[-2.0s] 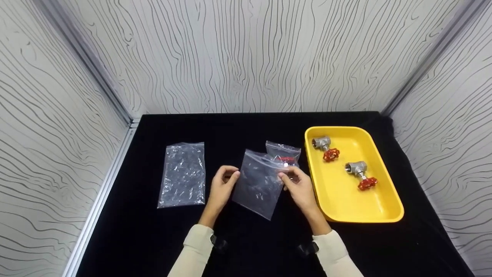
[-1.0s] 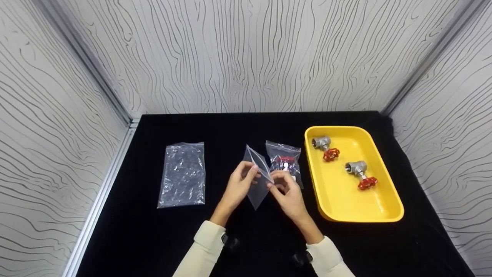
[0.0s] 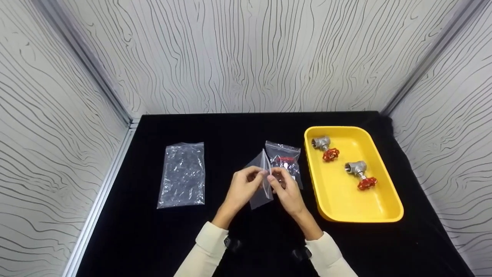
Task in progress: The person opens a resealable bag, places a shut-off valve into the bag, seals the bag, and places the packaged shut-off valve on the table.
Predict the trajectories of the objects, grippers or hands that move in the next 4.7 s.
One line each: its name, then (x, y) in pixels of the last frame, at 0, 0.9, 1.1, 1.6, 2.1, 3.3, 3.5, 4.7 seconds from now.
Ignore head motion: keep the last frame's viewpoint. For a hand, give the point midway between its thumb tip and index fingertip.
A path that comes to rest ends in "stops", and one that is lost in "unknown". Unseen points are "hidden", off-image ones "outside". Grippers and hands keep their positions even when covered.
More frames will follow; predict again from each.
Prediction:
clear resealable plastic bag: (260, 182) (259, 183) (260, 183) (260, 181) (261, 182) (262, 190) (262, 190) (258, 192)
left hand: (272, 180) (267, 186) (265, 185) (257, 183) (261, 184) (268, 193) stops
right hand: (275, 181) (276, 183) (281, 182) (289, 180) (289, 180) (290, 182) (290, 182) (310, 157)

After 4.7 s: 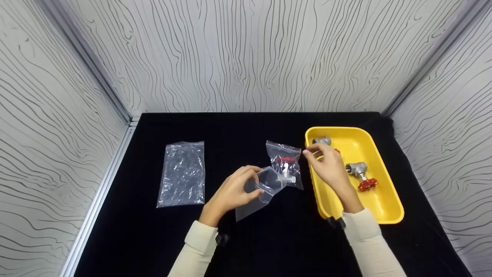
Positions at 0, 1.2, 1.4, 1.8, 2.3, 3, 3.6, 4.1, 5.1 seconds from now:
right hand: (311, 157) (329, 145) (330, 145) (329, 147) (330, 151) (331, 155) (331, 160) (334, 159) (339, 162)

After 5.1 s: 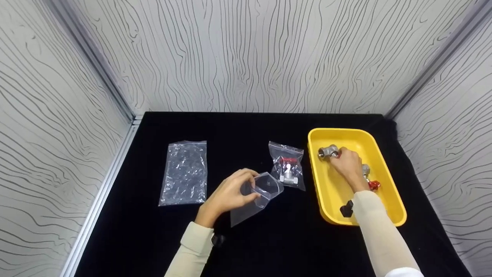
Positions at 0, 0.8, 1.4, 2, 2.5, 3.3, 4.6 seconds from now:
metal shut-off valve with red handwheel: (333, 155) (331, 152) (327, 151) (321, 154) (314, 158) (298, 166) (279, 184)
right hand: (341, 164) (339, 160) (335, 159) (329, 162) (323, 166) (307, 174) (287, 190)

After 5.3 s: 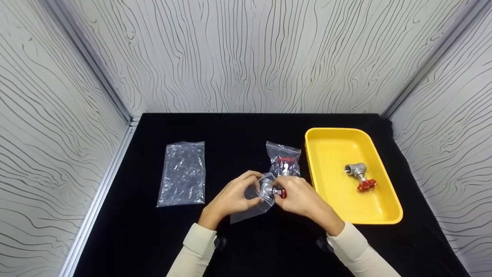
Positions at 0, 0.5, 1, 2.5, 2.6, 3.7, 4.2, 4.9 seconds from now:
clear resealable plastic bag: (252, 199) (251, 201) (251, 202) (253, 204) (253, 204) (255, 205) (253, 207) (251, 211)
metal shut-off valve with red handwheel: (273, 190) (268, 193) (267, 194) (267, 198) (267, 198) (265, 199) (261, 199) (259, 199)
left hand: (266, 202) (268, 206) (268, 209) (268, 210) (268, 209) (270, 190) (262, 192) (255, 195)
right hand: (281, 198) (279, 203) (275, 203) (272, 204) (273, 204) (271, 204) (276, 213) (280, 206)

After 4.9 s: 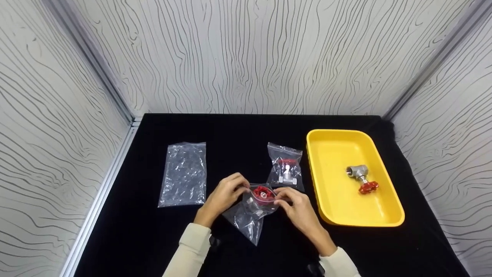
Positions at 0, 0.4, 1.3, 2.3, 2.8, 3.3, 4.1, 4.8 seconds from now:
clear resealable plastic bag: (252, 212) (253, 211) (259, 201) (265, 199) (265, 196) (260, 199) stops
right hand: (281, 208) (282, 200) (285, 190) (291, 193) (284, 189) (257, 189) (260, 193) (261, 192)

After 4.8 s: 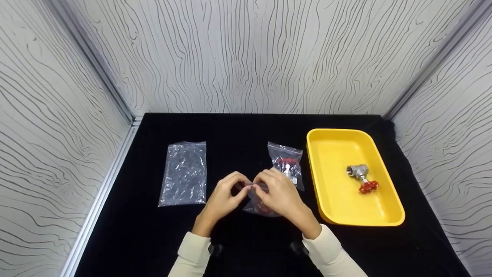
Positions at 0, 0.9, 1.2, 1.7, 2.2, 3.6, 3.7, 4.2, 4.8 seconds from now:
right hand: (261, 191) (264, 192) (265, 192) (263, 192) (268, 194) (270, 194) (270, 194) (274, 194) (278, 193)

